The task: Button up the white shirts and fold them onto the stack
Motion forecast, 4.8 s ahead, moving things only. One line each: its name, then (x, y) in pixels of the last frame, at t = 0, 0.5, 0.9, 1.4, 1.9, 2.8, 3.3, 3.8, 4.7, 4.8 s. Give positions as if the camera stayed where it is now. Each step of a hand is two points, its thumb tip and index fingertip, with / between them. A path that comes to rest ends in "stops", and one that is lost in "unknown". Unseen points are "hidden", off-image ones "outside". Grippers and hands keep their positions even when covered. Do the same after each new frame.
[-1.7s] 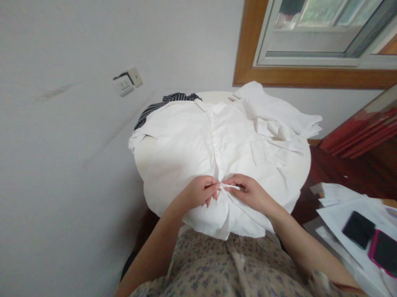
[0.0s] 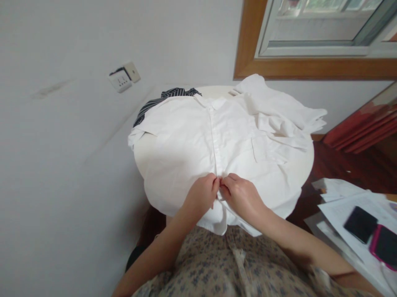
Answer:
white button-up shirt: (217, 154) (216, 154) (217, 154) (218, 153) (218, 154) (218, 160) (219, 165) (219, 163) (221, 167) (222, 169)
left hand: (218, 179)/(216, 191) (217, 178)/(214, 190) (215, 180)/(214, 189) (221, 182)/(216, 193) (218, 184)/(215, 193) (219, 205)/(225, 200) (215, 220)/(222, 212) (212, 173)/(212, 160) (217, 205)/(216, 180) (217, 199)/(215, 177)
right hand: (224, 185)/(222, 188) (224, 186)/(222, 187) (220, 182)/(220, 185) (223, 181)/(224, 189) (223, 181)/(227, 190) (247, 187)/(251, 192) (229, 239)/(220, 237) (232, 174)/(228, 160) (247, 199)/(241, 176) (246, 197)/(241, 175)

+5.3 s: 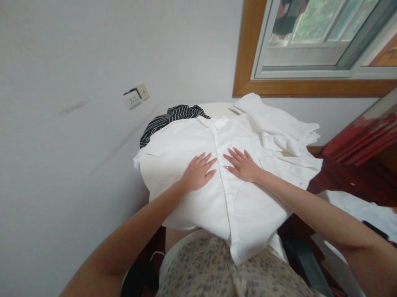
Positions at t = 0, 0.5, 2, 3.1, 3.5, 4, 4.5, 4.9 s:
white button-up shirt: (223, 177) (222, 176) (224, 186) (222, 181) stops
left hand: (214, 172)/(217, 160) (204, 172)/(205, 160) (206, 150)/(203, 142) (212, 139)/(213, 133) (211, 139)/(211, 134) (211, 139)/(214, 137) stops
right hand: (227, 168)/(224, 155) (230, 176)/(229, 161) (239, 147)/(242, 141) (220, 135)/(221, 130) (228, 136)/(227, 131) (222, 139)/(224, 132) (221, 138)/(223, 134) (220, 139)/(217, 138)

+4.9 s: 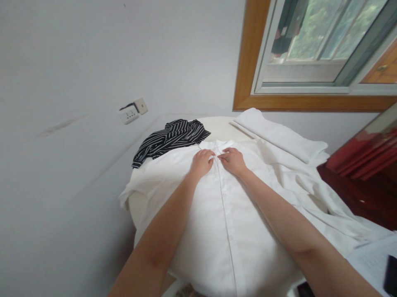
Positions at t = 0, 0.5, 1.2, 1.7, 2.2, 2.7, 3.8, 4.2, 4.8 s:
left hand: (212, 158)/(215, 156) (217, 162)/(218, 154) (219, 162)/(218, 154) (209, 156)/(209, 150) (155, 159)/(153, 159) (141, 168)/(137, 173) (198, 169)/(199, 164) (171, 182)/(168, 185) (214, 169)/(209, 168)
right hand: (222, 158)/(218, 157) (234, 152)/(233, 149) (234, 159)/(237, 151) (221, 165)/(221, 158) (218, 168)/(220, 159) (218, 168)/(220, 158) unknown

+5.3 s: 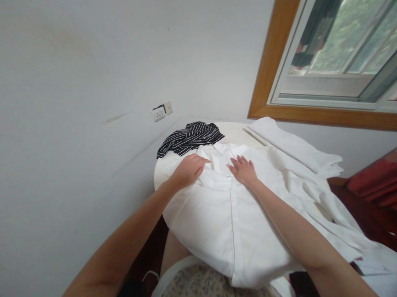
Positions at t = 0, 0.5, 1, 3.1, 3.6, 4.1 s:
left hand: (202, 167)/(210, 164) (177, 165)/(176, 164) (182, 162)/(178, 161) (207, 185)/(209, 180) (202, 180)/(202, 180) (175, 179)/(176, 180)
right hand: (229, 166)/(232, 159) (237, 160)/(236, 161) (249, 167)/(247, 163) unknown

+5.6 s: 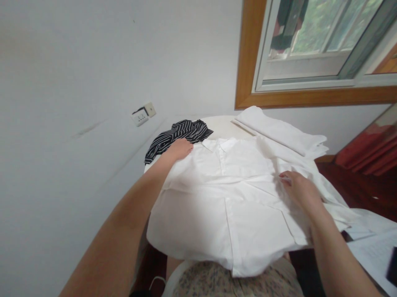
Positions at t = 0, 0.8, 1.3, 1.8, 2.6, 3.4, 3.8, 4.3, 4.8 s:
left hand: (192, 149)/(192, 151) (183, 149)/(181, 149) (192, 167)/(192, 160) (199, 172)/(198, 160) (215, 177)/(215, 165) (196, 176)/(197, 165) (196, 164)/(189, 155) (199, 161)/(198, 152) (210, 164)/(210, 155)
right hand: (284, 180)/(281, 179) (284, 177)/(281, 176) (288, 177)/(285, 172) (287, 180)/(286, 176) (227, 184)/(227, 171) (260, 194)/(261, 178) unknown

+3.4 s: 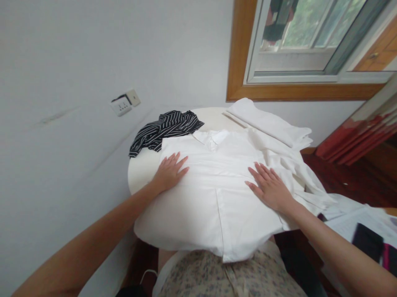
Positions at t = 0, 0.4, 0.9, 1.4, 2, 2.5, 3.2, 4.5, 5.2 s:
left hand: (186, 169)/(187, 158) (186, 157)/(178, 148) (189, 154)/(188, 145) (200, 156)/(200, 148) (217, 167)/(217, 155) (217, 167)/(217, 155) (216, 167)/(217, 155) (216, 165)/(215, 154) (224, 158)/(225, 161)

